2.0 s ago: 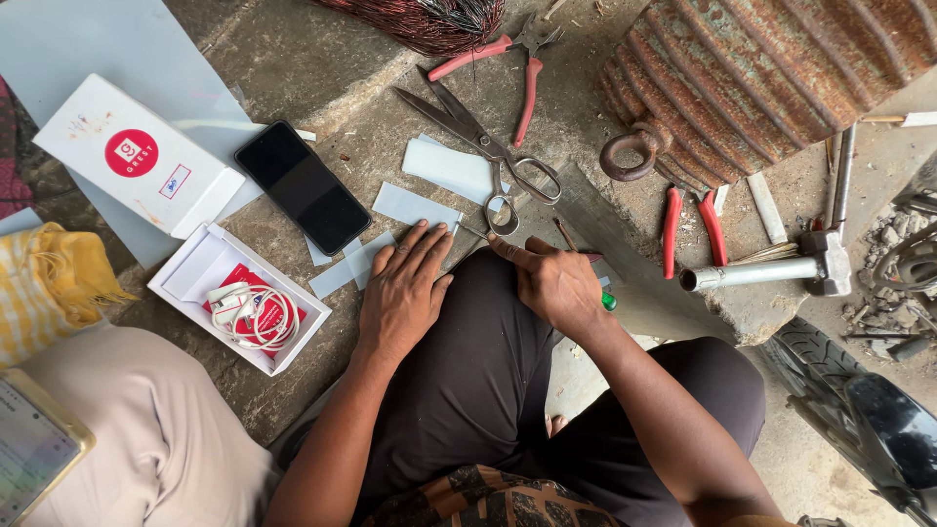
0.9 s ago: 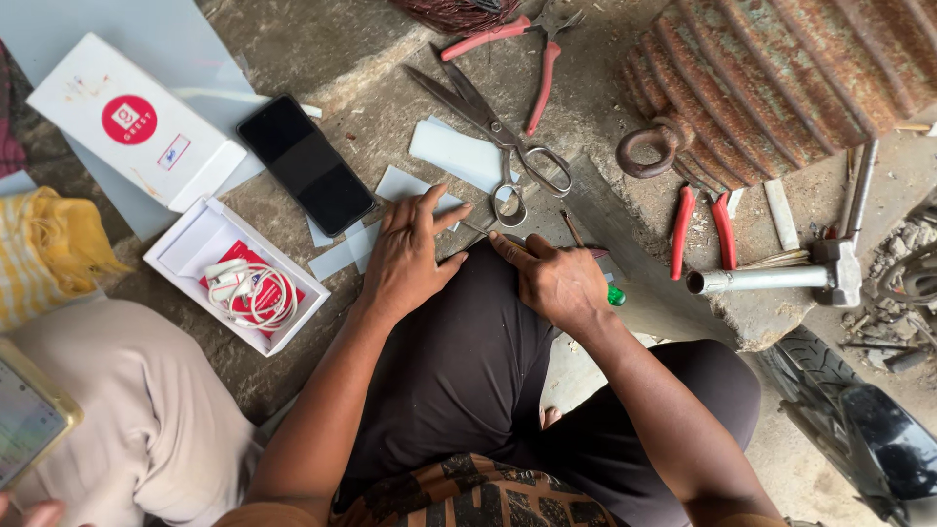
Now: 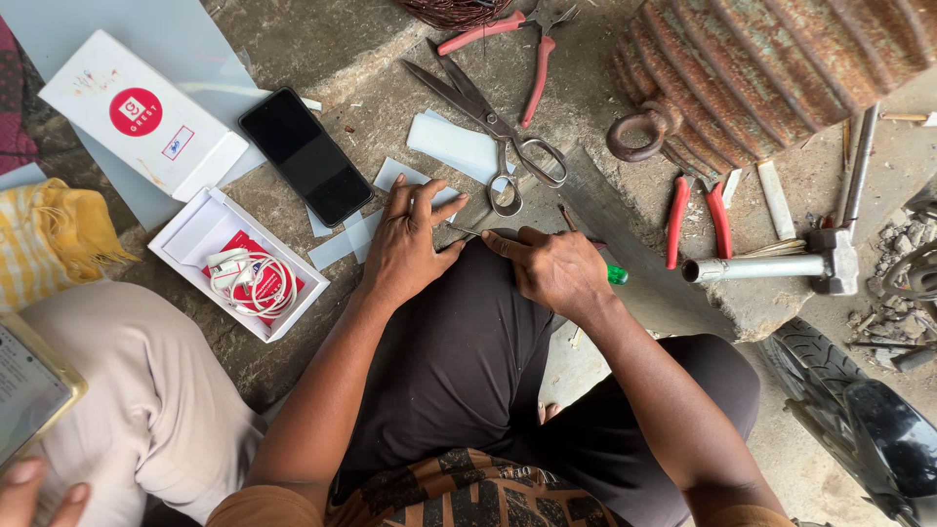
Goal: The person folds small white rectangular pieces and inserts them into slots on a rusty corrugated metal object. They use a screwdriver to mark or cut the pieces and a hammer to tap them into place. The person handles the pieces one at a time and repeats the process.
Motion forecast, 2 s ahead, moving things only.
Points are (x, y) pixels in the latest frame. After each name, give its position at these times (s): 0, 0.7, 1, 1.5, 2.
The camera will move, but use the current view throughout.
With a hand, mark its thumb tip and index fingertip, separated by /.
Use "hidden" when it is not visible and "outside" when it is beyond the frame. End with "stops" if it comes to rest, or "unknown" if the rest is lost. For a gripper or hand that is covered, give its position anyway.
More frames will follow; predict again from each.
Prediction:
green and yellow screwdriver: (537, 250) (452, 191) (441, 187) stops
small white rectangular piece: (416, 186) (410, 216) (419, 247) (527, 257) (640, 277)
left hand: (460, 242)/(442, 182) (419, 249)/(422, 242) (403, 256)/(380, 249) (509, 254)/(500, 246) (595, 280)/(597, 264)
right hand: (519, 260)/(484, 236) (462, 211)/(444, 171) (443, 256)/(432, 211) (562, 284)/(557, 240) (629, 301)/(651, 249)

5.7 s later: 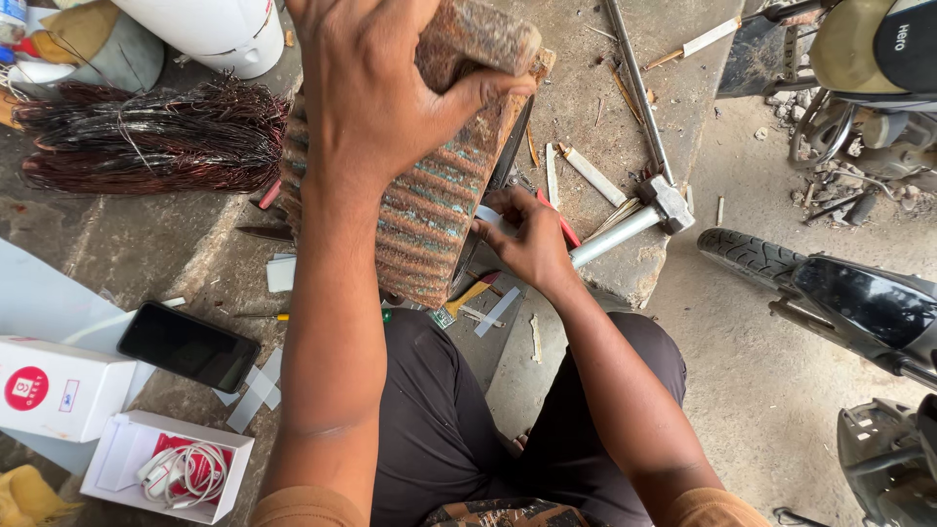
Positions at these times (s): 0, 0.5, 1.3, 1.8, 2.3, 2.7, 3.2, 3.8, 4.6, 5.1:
rusty corrugated metal motor housing: (417, 161) (416, 153) (414, 154) (420, 157) (412, 159) (416, 152) (425, 145) (419, 150) (441, 115) (446, 111)
left hand: (509, 107)/outside (526, 85)/outside (514, 88)/(438, 19) (519, 98)/(440, 24) (508, 96)/(432, 32) (500, 78)/(447, 2) (517, 81)/outside (529, 76)/(451, 5) (501, 61)/(450, 47) (506, 77)/(433, 42)
right hand: (477, 227)/(490, 208) (487, 229)/(481, 216) (492, 232)/(487, 213) (489, 231)/(481, 207) (487, 224)/(480, 209) (482, 218)/(483, 205) (481, 218)/(481, 204) (556, 149)/(554, 139) (564, 42)/(530, 9) (508, 149)/(508, 154)

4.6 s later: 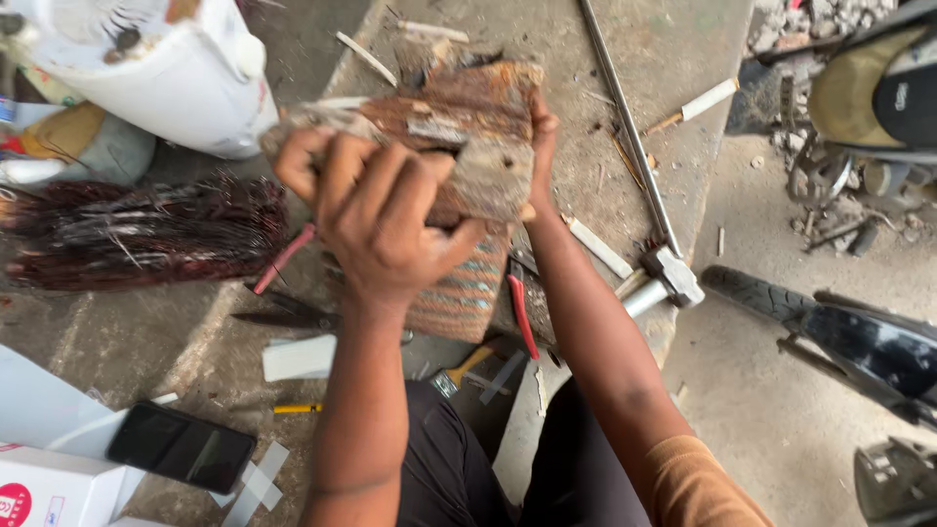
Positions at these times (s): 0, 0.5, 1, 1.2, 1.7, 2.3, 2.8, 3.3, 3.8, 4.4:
rusty corrugated metal motor housing: (432, 198) (457, 231) (385, 205) (382, 208) (379, 216) (379, 217) (376, 220) (385, 224) (407, 229) (403, 249)
left hand: (498, 188)/(443, 172) (505, 208)/(425, 172) (431, 296)/(331, 205) (303, 245)/(292, 203) (333, 181)/(353, 182) (343, 178)/(359, 181) (345, 182)/(360, 183) (337, 178)/(354, 177) (327, 342)/(319, 287) (377, 332)/(330, 299)
right hand: (556, 120)/(519, 79) (502, 220)/(502, 222) (480, 226)/(480, 226) (481, 229)/(481, 228) (485, 227)/(481, 232) (485, 229)/(482, 230) (495, 234)/(492, 228) (504, 244)/(495, 229) (550, 196)/(566, 157) (430, 237)/(462, 146)

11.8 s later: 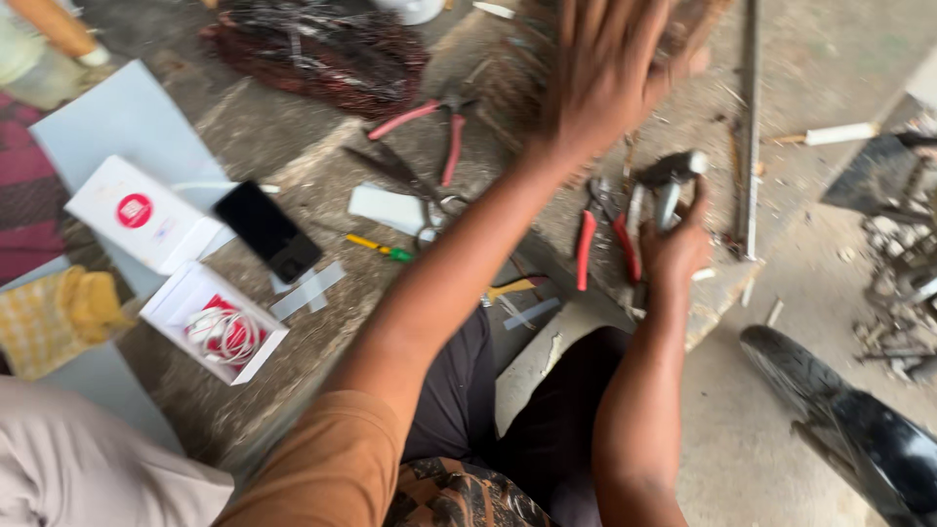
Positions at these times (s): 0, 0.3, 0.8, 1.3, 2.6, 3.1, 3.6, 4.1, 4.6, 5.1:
rusty corrugated metal motor housing: (600, 66) (583, 73) stops
metal-handled hammer: (668, 202) (660, 196) (671, 210) (661, 209) (679, 220) stops
small white rectangular piece: (388, 208) (388, 208) (376, 212) (360, 200) (554, 274) (557, 274) (560, 274) (565, 277) (563, 273) (558, 270)
left hand: (693, 59)/outside (491, 193)/(492, 161) (366, 226)/(355, 196) (334, 195)/(325, 182) (556, 232)/(563, 224) (558, 235)/(565, 229) (564, 235)/(566, 223) (565, 237)/(569, 227) (566, 237)/(570, 227) (564, 229)/(567, 222)
right hand: (653, 224)/(706, 178) (650, 216)/(668, 187) (665, 229)/(684, 206) (644, 206)/(653, 192) (572, 246)/(572, 235) (576, 247)/(573, 237) (576, 243)/(577, 231) (578, 237)/(579, 231) (579, 242)/(579, 234) (576, 234)/(578, 228)

